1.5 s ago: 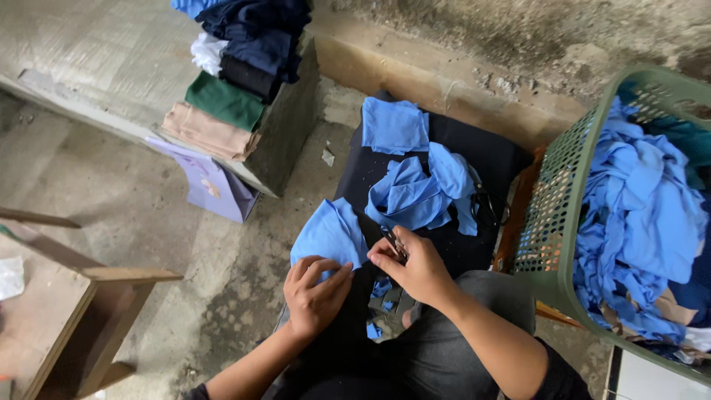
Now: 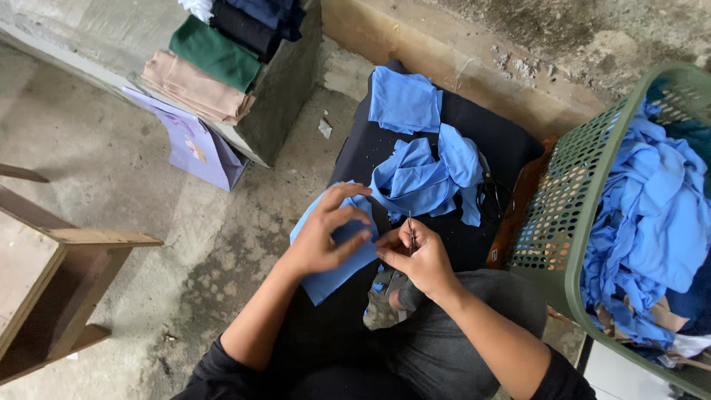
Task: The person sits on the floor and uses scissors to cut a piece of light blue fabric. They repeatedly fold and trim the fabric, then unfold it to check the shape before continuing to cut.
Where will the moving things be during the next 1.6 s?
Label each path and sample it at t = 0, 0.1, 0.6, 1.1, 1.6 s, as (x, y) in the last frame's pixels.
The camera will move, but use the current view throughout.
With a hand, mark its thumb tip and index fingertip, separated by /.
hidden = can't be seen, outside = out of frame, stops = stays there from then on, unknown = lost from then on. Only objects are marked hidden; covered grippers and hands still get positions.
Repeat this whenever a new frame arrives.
small black scissors: (412, 236) (412, 236) (411, 235) (416, 233) (401, 279)
left hand: (371, 234)/(370, 225) (374, 261)/(362, 244) (374, 267)/(381, 263) (373, 255)/(386, 260) (370, 256)/(385, 263)
right hand: (377, 251)/(406, 248) (374, 252)/(403, 249) (380, 250)/(406, 246) (387, 247)/(412, 245) (398, 260)/(398, 297)

